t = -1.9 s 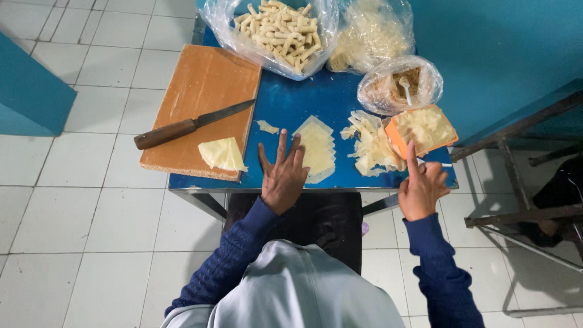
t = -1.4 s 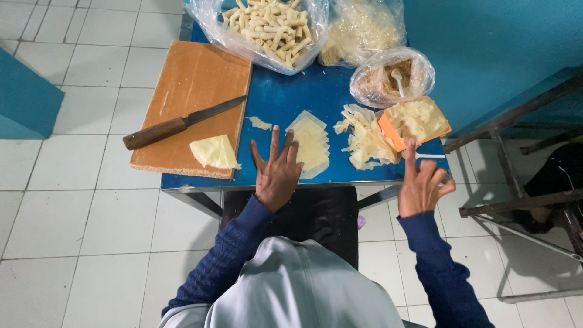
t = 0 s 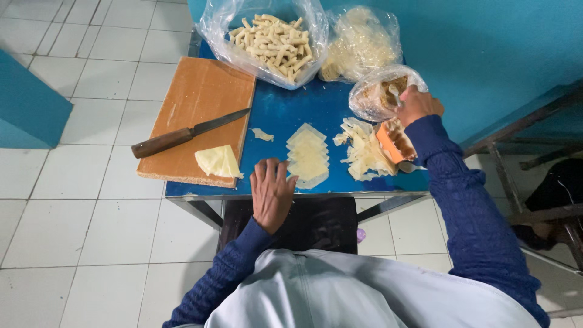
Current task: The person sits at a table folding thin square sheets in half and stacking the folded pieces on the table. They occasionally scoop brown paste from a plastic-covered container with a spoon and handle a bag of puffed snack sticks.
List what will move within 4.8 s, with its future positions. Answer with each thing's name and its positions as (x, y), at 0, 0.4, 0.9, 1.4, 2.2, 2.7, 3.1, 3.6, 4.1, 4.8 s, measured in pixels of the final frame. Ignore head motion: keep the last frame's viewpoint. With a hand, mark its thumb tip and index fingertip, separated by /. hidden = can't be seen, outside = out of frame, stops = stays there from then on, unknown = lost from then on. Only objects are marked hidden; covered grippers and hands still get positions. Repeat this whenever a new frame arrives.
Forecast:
white plastic spoon: (396, 94) (407, 101) (415, 100) (416, 100) (328, 169) (337, 163) (410, 98) (398, 99) stops
left hand: (295, 180)/(286, 163) (294, 183)/(286, 175) (292, 181)/(290, 176) (293, 179)/(289, 171) (304, 176)/(298, 168) (303, 179)/(298, 169) (305, 187)/(304, 169) (308, 190)/(307, 172) (310, 194)/(309, 174) (314, 195)/(310, 174)
right hand: (394, 105)/(402, 95) (413, 95)/(411, 96) (427, 98)/(427, 95) (431, 101)/(430, 98) (351, 168)/(347, 165) (365, 165)/(361, 162) (421, 105)/(414, 95) (330, 175)/(334, 173) (328, 175)/(333, 174) (325, 176)/(323, 172)

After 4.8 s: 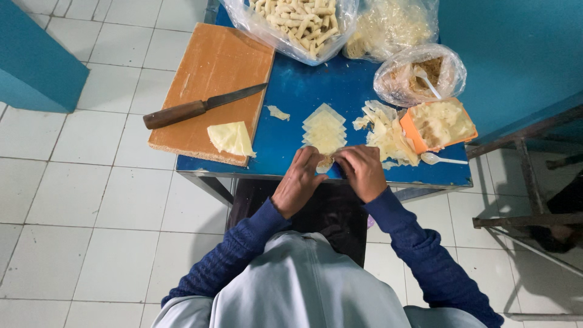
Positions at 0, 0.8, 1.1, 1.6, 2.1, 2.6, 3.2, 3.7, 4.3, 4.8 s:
thin square pastry sheet: (325, 162) (323, 158) (324, 157) (325, 152) (327, 147) (328, 138) (330, 138) (329, 153) (334, 153) (324, 153)
left hand: (326, 179)/(324, 157) (322, 158)/(318, 157) (321, 159)/(320, 156) (322, 154)/(319, 151) (320, 156)/(319, 146) (313, 157)/(304, 145) (330, 149)/(324, 122) (320, 147)/(322, 148) (323, 151)/(325, 152) (314, 150)/(317, 147)
right hand: (339, 160)/(338, 156) (332, 163)/(330, 155) (329, 162)/(331, 155) (329, 158)/(331, 149) (337, 161)/(329, 147) (341, 141)/(324, 116) (338, 143)/(341, 116) (333, 158)/(337, 139) (335, 160)/(348, 141) (334, 155)/(332, 142)

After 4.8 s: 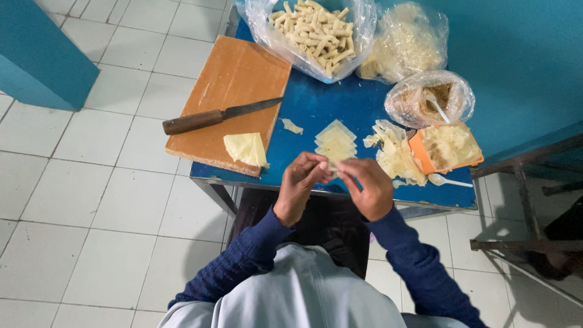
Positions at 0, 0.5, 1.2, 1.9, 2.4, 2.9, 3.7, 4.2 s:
white plastic spoon: (436, 106) (439, 108) (442, 111) (426, 127) (351, 166) (355, 170) (443, 106) (438, 109)
left hand: (323, 164)/(325, 161) (320, 170)/(312, 159) (316, 166)/(317, 161) (316, 163)/(314, 153) (319, 166)/(317, 152) (313, 164)/(312, 164) (321, 166)/(321, 162) (325, 166)/(326, 158)
right hand: (342, 170)/(341, 158) (416, 60)/(413, 50) (451, 104)/(446, 108) (441, 135)/(437, 130) (373, 171)/(370, 168) (376, 176)/(372, 170) (458, 111)/(453, 111) (354, 172)/(358, 170)

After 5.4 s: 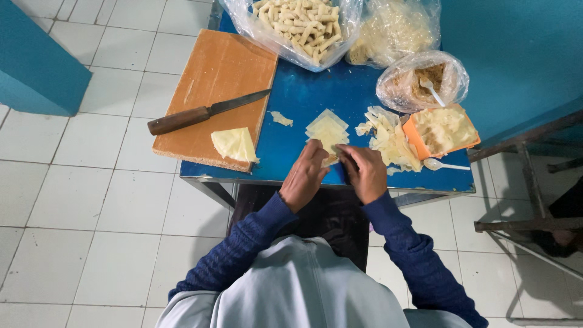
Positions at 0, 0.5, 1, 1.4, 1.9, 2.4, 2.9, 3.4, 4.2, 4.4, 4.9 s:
thin square pastry sheet: (331, 156) (330, 156) (328, 158) (329, 157) (329, 154) (331, 149) (330, 138) (347, 93) hidden hidden hidden
left hand: (329, 173)/(328, 156) (322, 153)/(324, 151) (327, 157)/(325, 154) (326, 160)/(326, 149) (328, 151)/(326, 149) (319, 146)/(319, 141) (316, 154)/(308, 140) (317, 154)/(308, 142) (313, 152)/(308, 149) stops
right hand: (342, 157)/(339, 146) (340, 156)/(334, 149) (334, 157)/(335, 152) (335, 157)/(337, 153) (333, 156)/(337, 151) (347, 161)/(337, 147) (343, 143)/(329, 115) (348, 87)/(353, 59) (435, 92)/(438, 92) (447, 85)/(443, 89) (448, 89)/(449, 93)

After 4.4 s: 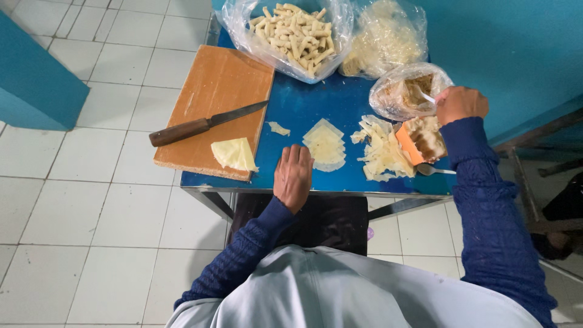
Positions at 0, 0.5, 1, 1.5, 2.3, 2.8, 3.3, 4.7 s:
white plastic spoon: (427, 97) (434, 102) (389, 127) (342, 157) (423, 112) (422, 96) stops
left hand: (311, 159)/(306, 156) (309, 161)/(307, 155) (310, 160)/(305, 152) (315, 161)/(310, 150) (322, 170)/(317, 152) (320, 170)/(322, 153) (323, 173)/(323, 153) (321, 157)/(322, 154)
right hand: (437, 94)/(433, 98) (438, 98)/(439, 102) (409, 128)/(399, 128) (361, 156)/(361, 154) (440, 122)/(441, 128) (345, 163)/(347, 158) (341, 164)/(340, 156) (332, 152)/(333, 149)

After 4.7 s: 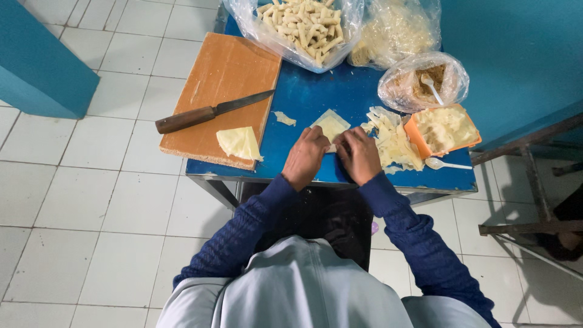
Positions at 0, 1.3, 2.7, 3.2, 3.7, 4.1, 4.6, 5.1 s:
thin square pastry sheet: (332, 147) (330, 146) (336, 166) (336, 169) (334, 169) (339, 168) (340, 166) (332, 156)
left hand: (327, 148)/(327, 146) (326, 141)/(326, 141) (321, 157)/(320, 149) (332, 178)/(332, 172) (332, 176)/(333, 167) (332, 174)/(333, 165) (333, 167)/(333, 160) (323, 152)/(325, 145)
right hand: (338, 144)/(339, 141) (335, 150)/(336, 145) (343, 174)/(344, 171) (343, 178)/(341, 171) (340, 174)/(342, 169) (342, 174)/(344, 167) (346, 170)/(346, 163) (344, 164)/(339, 153)

